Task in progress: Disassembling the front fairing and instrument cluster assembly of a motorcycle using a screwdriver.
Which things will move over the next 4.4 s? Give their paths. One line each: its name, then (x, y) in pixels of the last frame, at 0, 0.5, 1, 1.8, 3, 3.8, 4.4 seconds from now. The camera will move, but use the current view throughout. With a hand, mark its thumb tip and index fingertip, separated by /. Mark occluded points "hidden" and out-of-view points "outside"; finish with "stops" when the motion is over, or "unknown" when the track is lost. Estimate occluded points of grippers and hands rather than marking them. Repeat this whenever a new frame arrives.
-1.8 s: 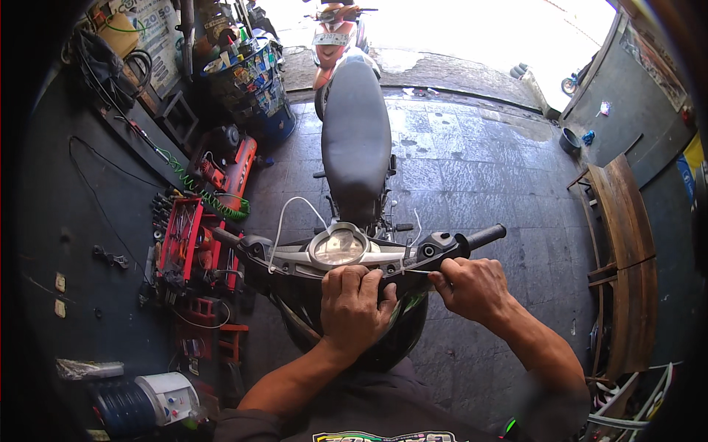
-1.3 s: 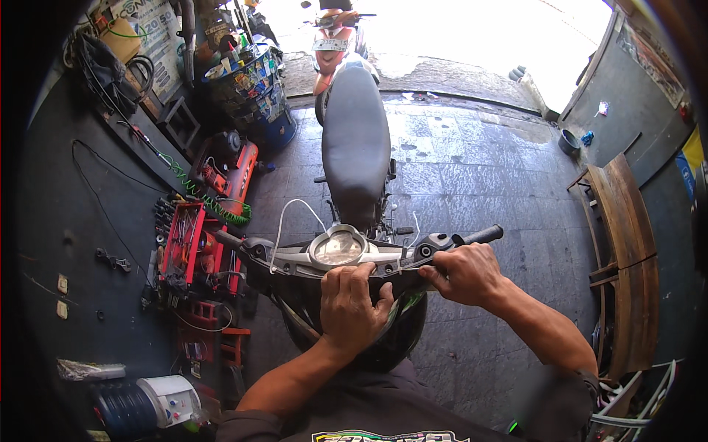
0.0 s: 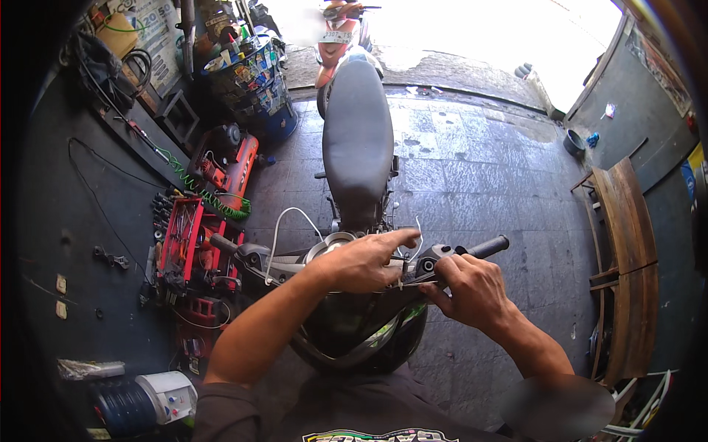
thin screwdriver: (425, 283) (420, 289) (418, 291) (441, 291) (425, 283) (445, 319) (437, 330)
white zip tie: (418, 245) (327, 235) (328, 243) (331, 250) (315, 281) (328, 306) (326, 310)
motorcycle handlebar with fairing and speedometer: (345, 287) (339, 288) (336, 289) (337, 288) (333, 290) stops
left hand: (403, 272)/(421, 237) (392, 291)/(388, 280) (398, 290)/(393, 281) (395, 293)/(395, 286) (389, 317)/(394, 306) (396, 326)/(384, 331) (395, 328)/(396, 315)
right hand: (425, 285)/(447, 277) (419, 290)/(445, 290) (412, 292)/(441, 290) (437, 300)/(458, 296) (408, 285)/(410, 274) (419, 323)/(424, 312) (413, 327)/(418, 307)

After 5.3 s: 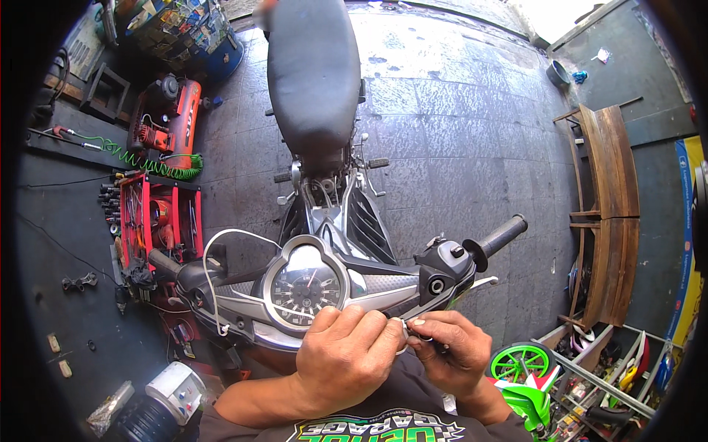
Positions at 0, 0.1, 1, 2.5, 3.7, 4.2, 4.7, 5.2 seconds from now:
thin screwdriver: (434, 343) (436, 341) (476, 316) (436, 352) (436, 315) (415, 316) (408, 308) (403, 302)
white zip tie: (297, 314) (296, 316) (301, 317) (305, 322) (335, 272) (425, 219) (404, 207) (395, 247)
motorcycle handlebar with fairing and speedometer: (308, 326) (308, 326) (308, 326) (308, 326) (308, 326) (327, 311) (324, 311) (319, 311)
left hand: (398, 338)/(390, 330) (399, 339)/(391, 331) (398, 338)/(395, 327) (393, 357)/(395, 349) (395, 355)/(381, 353) (385, 316)/(377, 306) (381, 303)/(373, 295) (373, 318)/(372, 307)
right hand: (411, 335)/(420, 323) (414, 335)/(422, 322) (479, 324)/(482, 313) (415, 343)/(423, 338) (446, 333)/(444, 306) (430, 330)/(427, 315) (427, 321)/(424, 310) (408, 302)/(434, 297)

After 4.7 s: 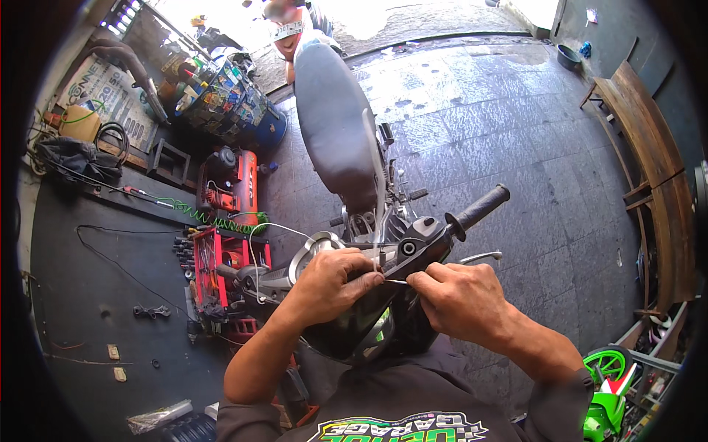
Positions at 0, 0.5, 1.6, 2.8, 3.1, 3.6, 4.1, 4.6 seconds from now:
thin screwdriver: (405, 283) (400, 278) (396, 282) (400, 352) (414, 391) (463, 350) (452, 322) (463, 338)
white zip tie: (382, 199) (382, 230) (386, 235) (387, 305) (392, 348) (383, 262) stops
left hand: (379, 278)/(374, 273) (375, 292)/(372, 282) (372, 297)/(368, 282) (392, 361)/(376, 360) (406, 392)/(388, 389) (350, 371)/(347, 366) (356, 300)/(331, 283) (367, 305)/(339, 291)
right hand: (426, 295)/(419, 283) (404, 277)/(429, 272) (399, 285)/(427, 276) (419, 347)/(433, 344) (431, 384)/(440, 381) (465, 364)/(476, 356) (446, 332)/(459, 328) (454, 346)/(465, 342)

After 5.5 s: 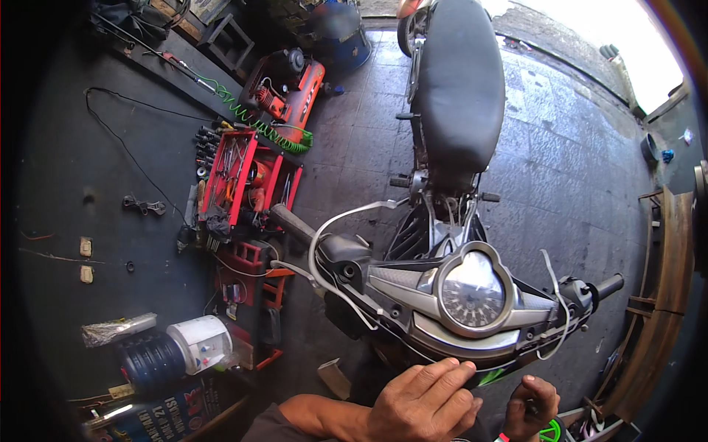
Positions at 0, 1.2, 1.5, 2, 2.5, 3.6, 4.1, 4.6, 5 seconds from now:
thin screwdriver: hidden (460, 409) (453, 413) (429, 413) hidden hidden hidden hidden hidden
motorcycle handlebar with fairing and speedometer: (465, 337) (465, 337) (464, 325) (438, 310) (476, 298) stops
left hand: (479, 396)/(462, 392) (354, 346)/(361, 343) (376, 348)/(401, 330) (368, 339)/(397, 313) (364, 342)/(369, 333) (291, 367)/(292, 369) (280, 356)/(281, 358) (308, 391)/(308, 393) (311, 370)/(310, 368)
right hand: (518, 394)/(520, 384) (450, 409)/(457, 398) (447, 418)/(452, 408) (425, 422)/(429, 410) (366, 415)/(368, 402) (252, 168)/(258, 166) (254, 136)/(265, 136) (260, 143)/(263, 144) (231, 193)/(232, 193)

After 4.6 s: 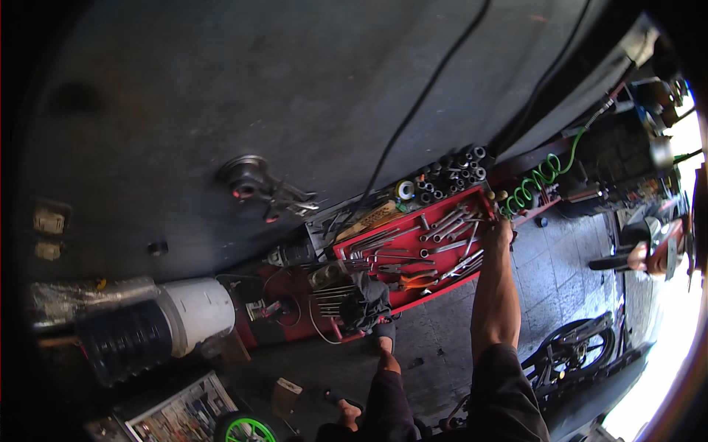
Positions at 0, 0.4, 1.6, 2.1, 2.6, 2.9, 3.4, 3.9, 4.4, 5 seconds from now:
small metal wrench: hidden hidden (436, 265) outside outside outside outside hidden hidden hidden
black plastic tray: hidden hidden hidden hidden hidden hidden hidden (314, 295) (340, 337) (450, 373)
left hand: outside (322, 435)/(321, 432) (302, 409)/(300, 408) (306, 335)/(304, 336) outside outside outside/(364, 440) (337, 321)/(330, 309) (344, 358)/(340, 354) (388, 382)/(396, 373)
right hand: (504, 208)/(500, 206) (430, 245)/(429, 242) (435, 280)/(442, 273) outside/(416, 441) outside outside outside (338, 430)/(334, 429) (340, 426)/(335, 427) (337, 418)/(335, 415)

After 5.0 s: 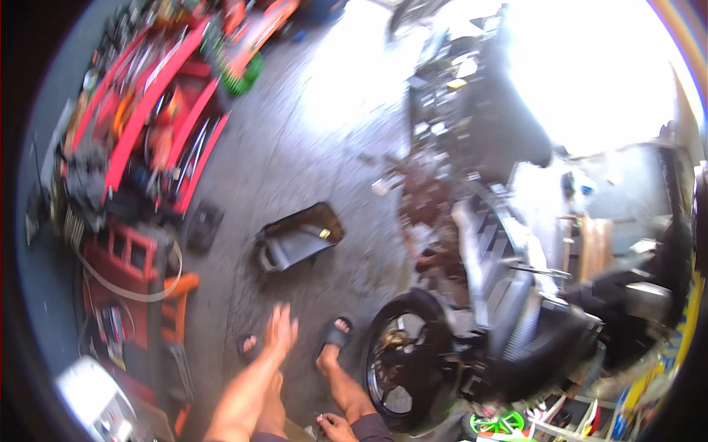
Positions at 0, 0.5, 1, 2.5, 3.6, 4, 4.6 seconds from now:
small metal wrench: hidden (392, 423) (515, 405) (583, 349) hidden hidden hidden
left hand: (293, 325)/(285, 308) (365, 404)/(357, 394) (526, 371)/(513, 365) (593, 346)/(550, 389) (526, 327)/(502, 339) (534, 327)/(513, 339) (568, 280)/(555, 289)
right hand: (316, 418)/(316, 418) (436, 420)/(421, 418) (533, 412)/(521, 410) (582, 321)/(572, 307) (588, 322)/(574, 316) (588, 321)/(576, 310) (603, 313)/(597, 305)

